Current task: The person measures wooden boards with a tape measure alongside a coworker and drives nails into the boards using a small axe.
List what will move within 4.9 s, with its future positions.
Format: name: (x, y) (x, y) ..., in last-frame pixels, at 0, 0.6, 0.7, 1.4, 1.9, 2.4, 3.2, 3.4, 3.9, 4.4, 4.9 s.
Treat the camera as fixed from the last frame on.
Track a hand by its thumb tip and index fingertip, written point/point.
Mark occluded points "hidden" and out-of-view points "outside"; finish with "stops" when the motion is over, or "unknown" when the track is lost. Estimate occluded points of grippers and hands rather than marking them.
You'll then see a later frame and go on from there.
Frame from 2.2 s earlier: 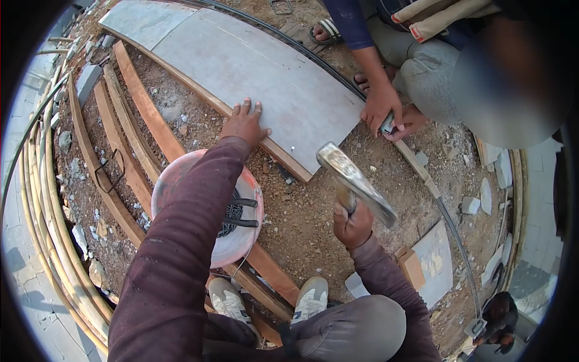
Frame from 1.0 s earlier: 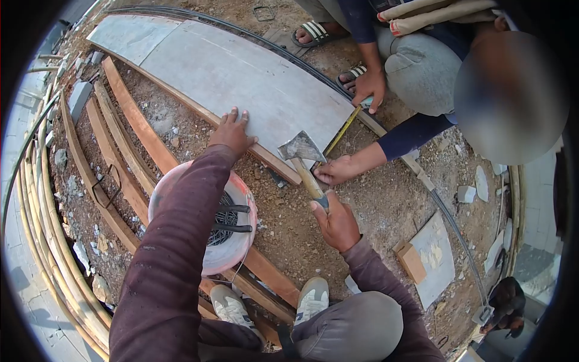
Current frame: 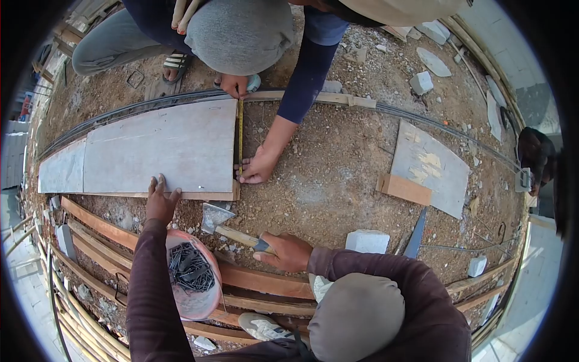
small axe with wooden handle: (231, 230) (244, 221) (244, 222) (275, 230) (275, 225) (273, 225) (235, 203) (214, 191) (267, 225) (272, 226) (240, 207)
left hand: (178, 191)/(159, 175) (178, 191)/(160, 175) (178, 190)/(159, 175) (177, 191)/(160, 174) (178, 190)/(160, 174) (178, 189)/(160, 174) (181, 183)/(161, 190) (181, 187)/(151, 192) (175, 177)/(174, 189) (144, 173)/(162, 198) (143, 178)/(164, 197)
right hand: (258, 257)/(266, 245) (263, 250)/(271, 242) (263, 252)/(271, 244) (299, 250)/(304, 243) (297, 247)/(300, 239) (294, 246)/(300, 239) (255, 228)/(259, 216) (240, 216)/(242, 203) (289, 240)/(293, 230) (289, 245)/(294, 236) (254, 225)/(257, 210)

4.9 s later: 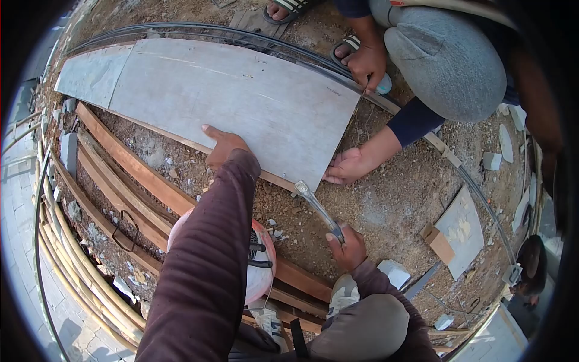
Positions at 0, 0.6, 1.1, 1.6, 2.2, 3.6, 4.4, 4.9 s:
small axe with wooden handle: (318, 209) (315, 196) (333, 192) (363, 263) (329, 191) (283, 108) (343, 199) (305, 187)
long wooden beam: (172, 137) (173, 133) (172, 132) (173, 130) (174, 130) (186, 126) stops
left hand: (207, 125)/(222, 154) (204, 126)/(210, 159) (205, 127)/(214, 158) (205, 128)/(214, 158) (204, 126)/(213, 156) (207, 127)/(211, 155) stops
right hand: (329, 235)/(334, 221) (331, 227)/(336, 211) (327, 228)/(335, 207) (323, 234)/(333, 218) (326, 226)/(335, 216) (284, 210)/(295, 179) (326, 221)/(338, 207) (322, 215)/(334, 207)

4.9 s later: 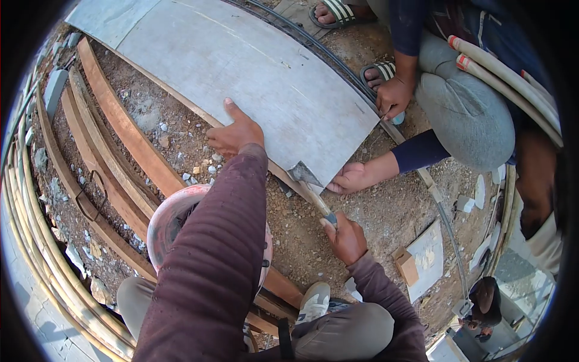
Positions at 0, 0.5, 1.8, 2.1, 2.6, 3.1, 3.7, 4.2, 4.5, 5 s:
small axe with wooden handle: (311, 190) (311, 191) (350, 253) (349, 262) (368, 310) (355, 354) outside hidden outside hidden
pink bucket of nails: (176, 224) (176, 224) (176, 224) (206, 260) (209, 255) (200, 258) outside hidden hidden hidden
long wooden beam: (181, 98) (177, 100) (173, 67) stops
left hand: (227, 96)/(219, 128) (228, 99)/(217, 132) (173, 322)/(164, 303) (166, 266)/(128, 251) (199, 293)/(206, 286) (205, 301)/(212, 296) outside unknown
right hand: (323, 221)/(335, 216) (321, 223)/(333, 220) (335, 272)/(337, 274) (336, 283)/(339, 283) (364, 337)/(376, 323) outside outside unknown

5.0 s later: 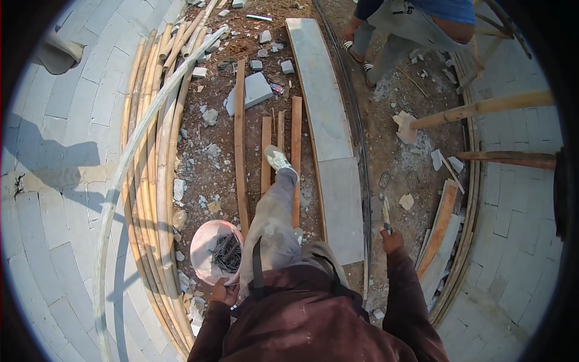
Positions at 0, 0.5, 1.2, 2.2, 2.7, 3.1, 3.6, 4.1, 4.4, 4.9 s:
small axe with wooden handle: (385, 214) (358, 200) (335, 96) (295, 29) outside (265, 8) (269, 25) (277, 29) (276, 36) (277, 36)
pink bucket of nails: (218, 252) (203, 158) (235, 10) outside outside outside (259, 1) stops
long wooden beam: (316, 163) (316, 163) (316, 163) (316, 163) (316, 163) (316, 163) (316, 163) (316, 163) (316, 163) (286, 20)
left hand: (227, 277)/(233, 275) (202, 184)/(207, 184) (230, 18)/(232, 20) outside outside (246, 0)/(247, 2) (252, 1)/(254, 4) (267, 15)/(268, 17) (276, 19)/(278, 20) (283, 20)/(291, 16)
right hand: (380, 229)/(384, 231) (361, 212)/(371, 220) (331, 98)/(337, 111) (283, 31)/(280, 36) outside (260, 7)/(265, 10) (268, 25)/(274, 28) (274, 28)/(279, 32) (274, 36)/(280, 40) (282, 32)/(286, 34)

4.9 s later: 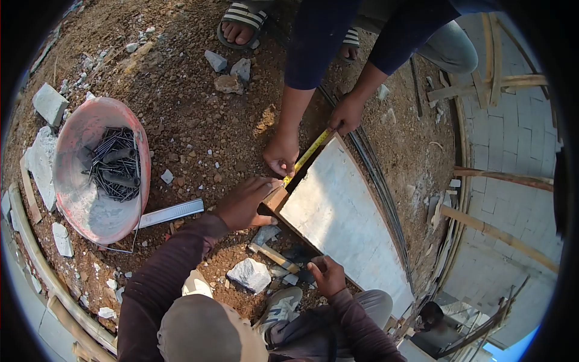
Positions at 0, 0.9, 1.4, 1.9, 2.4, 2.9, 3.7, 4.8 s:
long wooden beam: (312, 246) (309, 246) (305, 245) (302, 245) (301, 247) (297, 246) (337, 277) (330, 268)
left hand: (272, 218)/(278, 182) (272, 222)/(275, 189) (276, 216)/(273, 189) (276, 214)/(275, 190) (275, 213)/(275, 189) (277, 214)/(276, 188) (277, 203)/(275, 187) (277, 214)/(266, 197)
right hand: (307, 268)/(315, 261) (315, 244)/(332, 225) (311, 241)/(330, 223) (310, 239)/(329, 222) (311, 239)/(330, 222) (310, 239)/(328, 222) stops

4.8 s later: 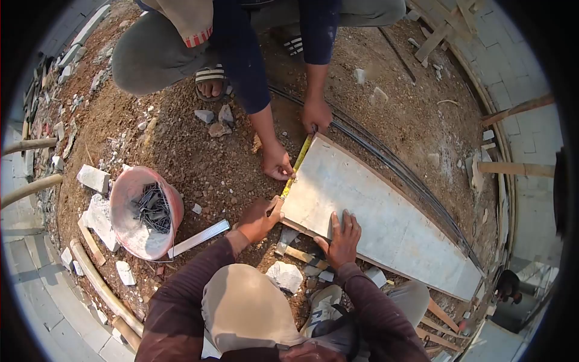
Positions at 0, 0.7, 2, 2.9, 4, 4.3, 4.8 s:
long wooden beam: (364, 259) (332, 245) (338, 250) (381, 261) (421, 274) stops
left hand: (280, 216)/(273, 205) (277, 214)/(271, 206) (278, 216)/(272, 200) (284, 213)/(277, 204) (378, 279)/(371, 274) (374, 279)/(365, 275) (478, 327)/(471, 322)
right hand: (320, 236)/(335, 215) (315, 232)/(332, 213) (314, 234)/(333, 212) (316, 234)/(336, 211) (414, 305)/(418, 289) (422, 316)/(416, 301) outside

